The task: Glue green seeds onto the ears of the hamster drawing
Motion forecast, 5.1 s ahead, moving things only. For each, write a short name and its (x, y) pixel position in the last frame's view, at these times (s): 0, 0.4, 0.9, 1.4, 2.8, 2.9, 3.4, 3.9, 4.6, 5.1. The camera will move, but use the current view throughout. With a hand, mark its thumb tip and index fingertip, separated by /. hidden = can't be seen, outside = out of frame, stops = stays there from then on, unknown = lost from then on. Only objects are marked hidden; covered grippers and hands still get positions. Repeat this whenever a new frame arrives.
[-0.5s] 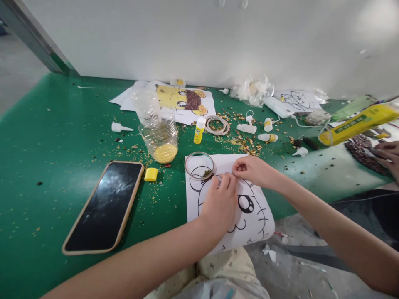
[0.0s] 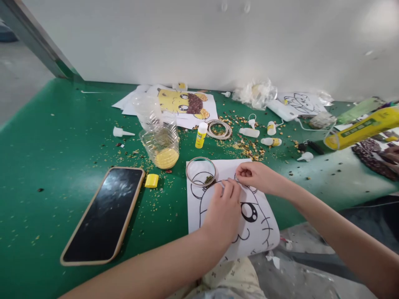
small white tape backing strip: (236, 178) (238, 173) (249, 162) hidden hidden hidden (249, 141) stops
right hand: (239, 179)/(240, 181) (242, 176)/(242, 178) (251, 160)/(253, 163) (268, 145)/(260, 145) (244, 144)/(244, 146) (243, 144)/(243, 147) (238, 162)/(239, 167) (240, 172)/(240, 177) (242, 161)/(242, 166) (236, 153)/(236, 153)

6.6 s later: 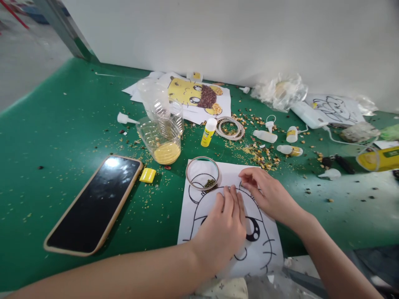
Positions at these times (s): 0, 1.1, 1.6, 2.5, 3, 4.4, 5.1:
right hand: (248, 183)/(241, 180) (247, 185)/(245, 189) (249, 183)/(251, 183) (251, 184)/(253, 190) (248, 186)/(255, 191) (248, 187)/(259, 189) (246, 186)/(250, 184)

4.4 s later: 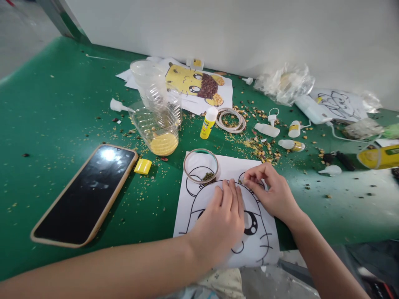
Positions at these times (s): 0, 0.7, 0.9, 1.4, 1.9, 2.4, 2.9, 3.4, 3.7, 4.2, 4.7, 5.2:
left hand: (236, 212)/(240, 188) (236, 211)/(241, 188) (237, 210)/(241, 188) (236, 211)/(240, 187) (235, 210)/(241, 187) (236, 211)/(240, 187) (236, 210)/(241, 187) (236, 210)/(241, 188) (236, 210)/(241, 188) (236, 210)/(241, 187) (232, 206)/(240, 185) (231, 203)/(245, 181)
right hand: (247, 181)/(259, 183) (245, 180)/(249, 178) (244, 181)/(245, 178) (246, 180)/(248, 175) (243, 181)/(245, 178) (244, 181)/(245, 176) (245, 180)/(245, 175) (246, 178)/(249, 173) (243, 180)/(246, 181) (255, 172)/(263, 171) (258, 166)/(260, 167) (272, 161)/(272, 163)

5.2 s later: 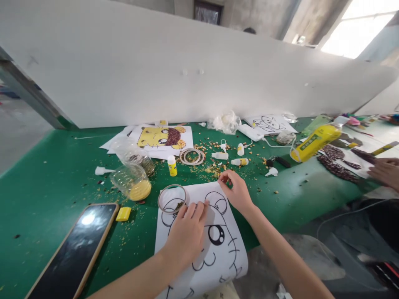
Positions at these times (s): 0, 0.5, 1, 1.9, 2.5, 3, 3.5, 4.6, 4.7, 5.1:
left hand: (200, 224)/(208, 202) (201, 221)/(211, 202) (195, 213)/(207, 201) (202, 220)/(217, 206) (202, 224)/(218, 203) (202, 223)/(219, 200) (204, 219)/(217, 194) (204, 200)/(204, 185) (204, 200)/(205, 185) (210, 209)/(207, 187)
right hand: (222, 181)/(221, 182) (228, 175)/(228, 176) (231, 173)/(231, 174) (234, 171)/(232, 170) (233, 170)/(232, 170) (212, 171)/(208, 172) (219, 180)/(215, 181) (208, 211)/(209, 202) (208, 204)/(210, 204) (220, 193)/(221, 199)

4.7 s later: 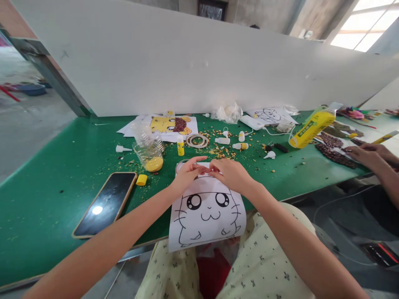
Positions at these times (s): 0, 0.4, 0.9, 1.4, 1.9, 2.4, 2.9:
left hand: (207, 166)/(207, 158) (212, 173)/(209, 160) (212, 172)/(211, 164) (198, 175)/(217, 158) (199, 178)/(218, 161) stops
right hand: (210, 172)/(212, 172) (221, 163)/(221, 168) (242, 153)/(241, 152) (217, 159)/(211, 159) (216, 160)/(214, 163) stops

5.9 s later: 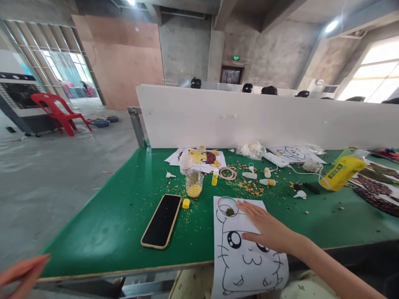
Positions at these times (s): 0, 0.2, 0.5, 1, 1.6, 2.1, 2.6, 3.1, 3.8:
hamster outline drawing sheet: (247, 241) (240, 237) (229, 233) stops
right hand: (244, 237)/(237, 208) (220, 239)/(215, 212) (207, 234)/(204, 208) (209, 198)/(208, 197) (211, 204)/(212, 202) (222, 197)/(220, 198) (223, 196)/(220, 196) (223, 197)/(220, 199) (222, 197)/(221, 199)

